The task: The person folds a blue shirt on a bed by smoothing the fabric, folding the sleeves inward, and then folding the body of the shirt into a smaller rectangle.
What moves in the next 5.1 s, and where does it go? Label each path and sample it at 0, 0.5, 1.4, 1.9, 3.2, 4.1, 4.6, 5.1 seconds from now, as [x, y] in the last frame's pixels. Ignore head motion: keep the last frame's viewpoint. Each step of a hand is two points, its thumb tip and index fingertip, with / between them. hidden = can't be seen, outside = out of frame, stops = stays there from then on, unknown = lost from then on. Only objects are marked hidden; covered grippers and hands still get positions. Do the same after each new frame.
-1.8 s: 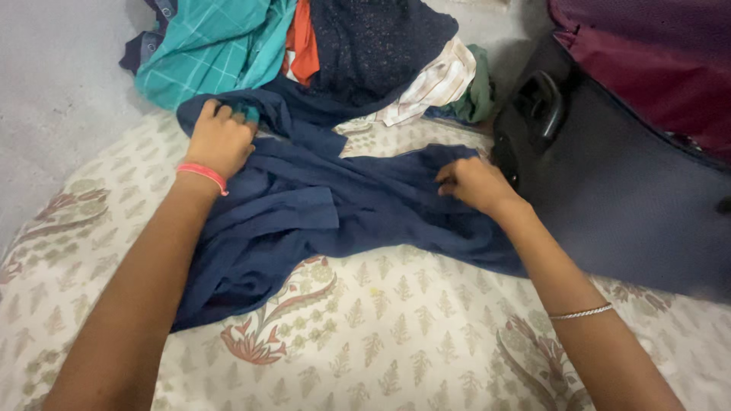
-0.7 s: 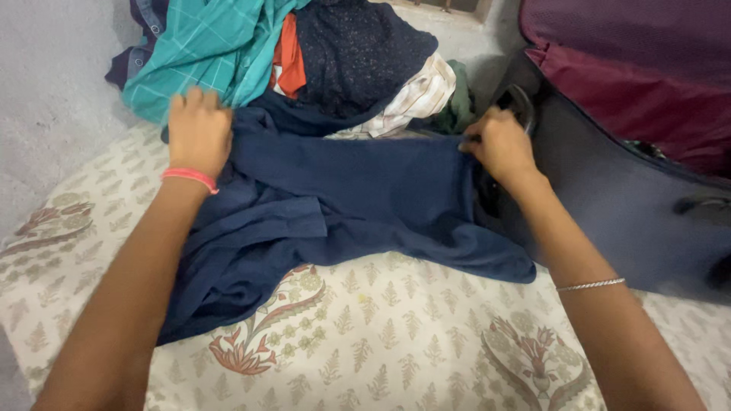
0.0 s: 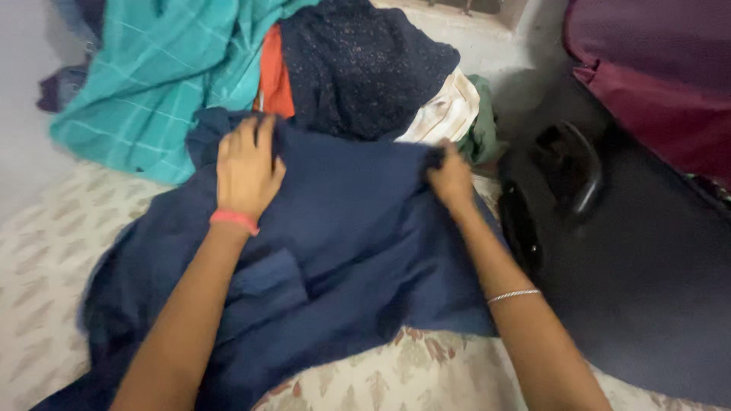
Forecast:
navy blue long-sleeved shirt: [326, 240] [327, 243] [309, 250] [320, 238] [317, 267] [335, 273] [319, 278] [312, 272]
left hand: [277, 157]/[269, 115] [280, 177]/[276, 136] [333, 372]/[341, 274] [276, 304]/[299, 267] [141, 169]/[126, 170] [127, 191]/[108, 171] [130, 198]/[119, 186] [93, 179]/[88, 171]
right hand: [431, 170]/[444, 140] [417, 185]/[427, 159] [496, 290]/[491, 282] [502, 303]/[494, 282] [176, 292]/[186, 236] [192, 131]/[183, 98] [136, 229]/[96, 217] [18, 357]/[9, 353]

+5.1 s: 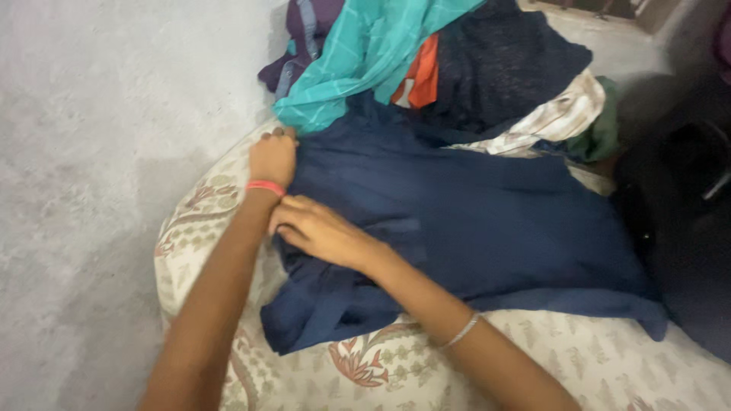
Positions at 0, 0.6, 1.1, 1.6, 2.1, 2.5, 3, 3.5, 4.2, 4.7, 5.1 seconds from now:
navy blue long-sleeved shirt: [440, 234] [430, 240] [418, 239] [422, 226] [430, 242] [429, 241] [421, 247] [427, 246] [421, 224] stops
left hand: [291, 143]/[288, 138] [411, 149]/[414, 146] [412, 146]/[416, 133] [410, 122]/[418, 115] [411, 204]/[417, 200] [436, 198]/[428, 192] [474, 206]/[466, 178] [485, 200]/[488, 174] [514, 209]/[515, 209] [542, 251]/[527, 231] [536, 225]/[529, 224]
right hand: [280, 235]/[276, 231] [496, 170]/[493, 167] [537, 171]/[530, 157] [548, 157]/[549, 147] [588, 204]/[580, 197] [576, 204]/[572, 205] [529, 195]/[549, 179] [575, 195]/[584, 182] [602, 230]/[581, 209] [600, 227]/[611, 187] [591, 280]/[589, 214]

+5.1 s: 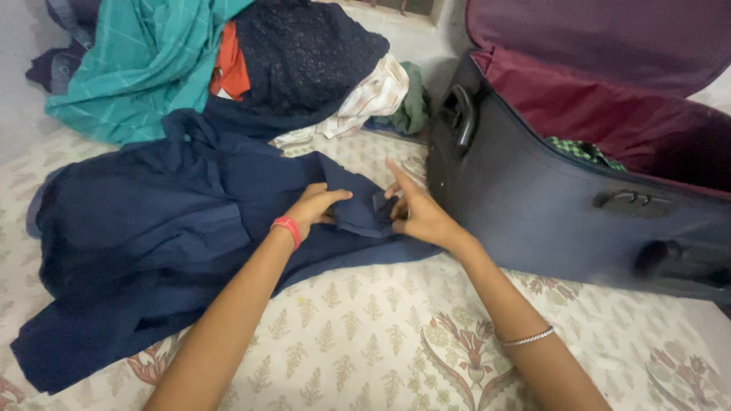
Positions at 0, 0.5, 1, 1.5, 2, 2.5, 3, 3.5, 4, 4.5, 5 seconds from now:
navy blue long-sleeved shirt: [246, 211] [229, 214] [247, 231] [250, 229] [252, 237] [257, 245] [270, 241] [270, 239] [247, 231] [290, 222] [301, 232]
left hand: [350, 193]/[350, 195] [318, 166]/[319, 148] [314, 174]/[326, 165] [303, 170]/[304, 144] [311, 181]/[316, 164] [316, 191]/[310, 164] [290, 176]/[289, 164] [134, 165]/[153, 165] [91, 149]/[135, 161] [93, 149]/[131, 159] [120, 155]/[113, 155]
right hand: [391, 229]/[380, 175] [364, 243]/[359, 208] [360, 195]/[362, 176] [340, 191]/[354, 176] [385, 149]/[369, 144] [324, 185]/[336, 161] [369, 170]/[384, 157] [252, 155]/[269, 149] [210, 63]/[167, 79] [183, 187]/[178, 179] [182, 165]/[171, 175]

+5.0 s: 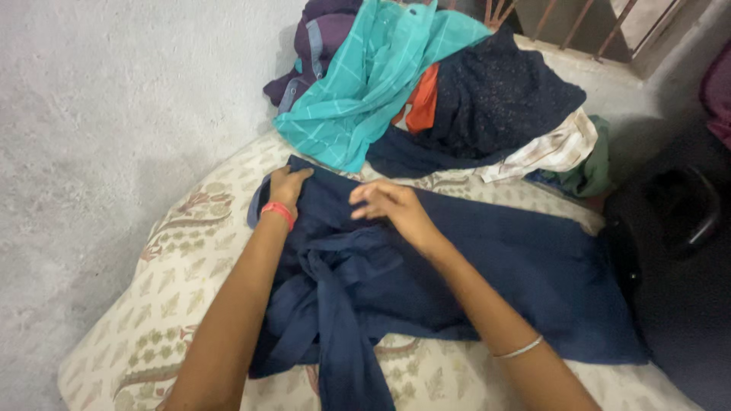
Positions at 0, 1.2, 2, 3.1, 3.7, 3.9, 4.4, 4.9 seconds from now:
navy blue long-sleeved shirt: [440, 274] [436, 258] [420, 260] [412, 255] [411, 260] [412, 258] [407, 255] [412, 258]
left hand: [311, 167]/[302, 164] [322, 168]/[336, 188] [338, 200]/[336, 189] [392, 197]/[395, 194] [413, 246]/[421, 224] [411, 245]/[419, 226] [412, 236]/[414, 222] [414, 236]/[414, 222]
right hand: [370, 192]/[356, 197] [354, 271]/[328, 254] [459, 211]/[463, 196] [483, 256]/[486, 204] [568, 228]/[586, 227] [582, 241]/[588, 240] [574, 225]/[604, 206] [545, 261]/[548, 244]

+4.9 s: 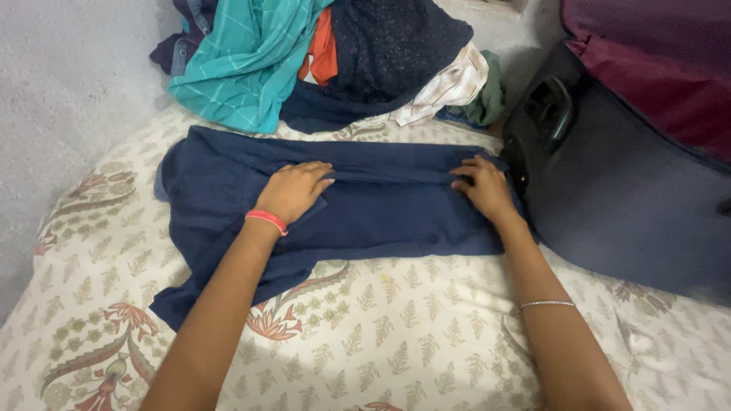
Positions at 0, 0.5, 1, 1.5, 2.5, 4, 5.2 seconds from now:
navy blue long-sleeved shirt: [337, 205] [336, 205] [332, 221] [332, 205] [337, 208] [334, 217] [339, 193]
left hand: [331, 181]/[331, 169] [312, 167]/[312, 150] [291, 143]/[288, 139] [297, 187]/[296, 179] [272, 152]/[254, 132] [266, 166]/[266, 145] [192, 125]/[174, 126]
right hand: [454, 185]/[455, 169] [463, 138]/[474, 135] [357, 157]/[358, 148] [331, 152]/[341, 138] [325, 155]/[319, 148] [442, 159]/[446, 142] [250, 171]/[247, 146]

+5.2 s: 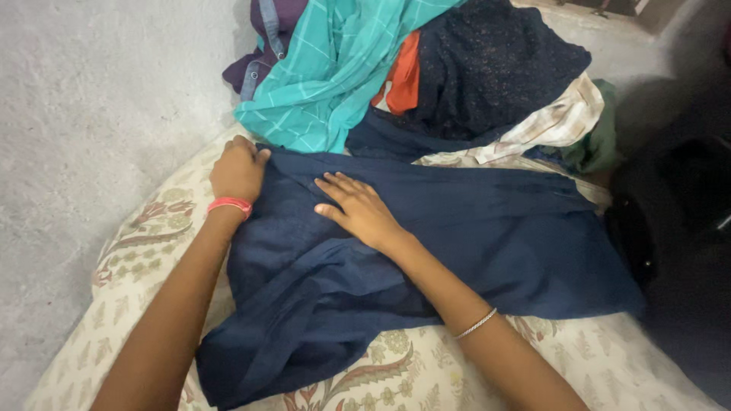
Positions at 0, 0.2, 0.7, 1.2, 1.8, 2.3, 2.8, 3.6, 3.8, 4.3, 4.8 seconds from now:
navy blue long-sleeved shirt: [411, 240] [421, 241] [407, 240] [416, 229] [421, 234] [414, 231] [397, 219] [394, 204] [392, 208] [401, 212] [398, 211]
left hand: [267, 151]/[249, 151] [267, 147]/[250, 142] [336, 151]/[324, 143] [495, 279]/[486, 254] [425, 255]/[429, 224] [373, 214]/[375, 199] [441, 298]/[475, 265] [431, 234]/[423, 222] [430, 237]/[423, 225] [433, 247]/[429, 237] [430, 243]/[424, 233]
right hand: [319, 211]/[319, 181] [320, 215]/[322, 181] [360, 197]/[366, 163] [544, 303]/[551, 250] [591, 310]/[565, 271] [592, 311]/[574, 268] [639, 256]/[632, 245] [636, 246]/[632, 231] [592, 281]/[623, 256] [613, 278]/[649, 248] [580, 296]/[614, 258]

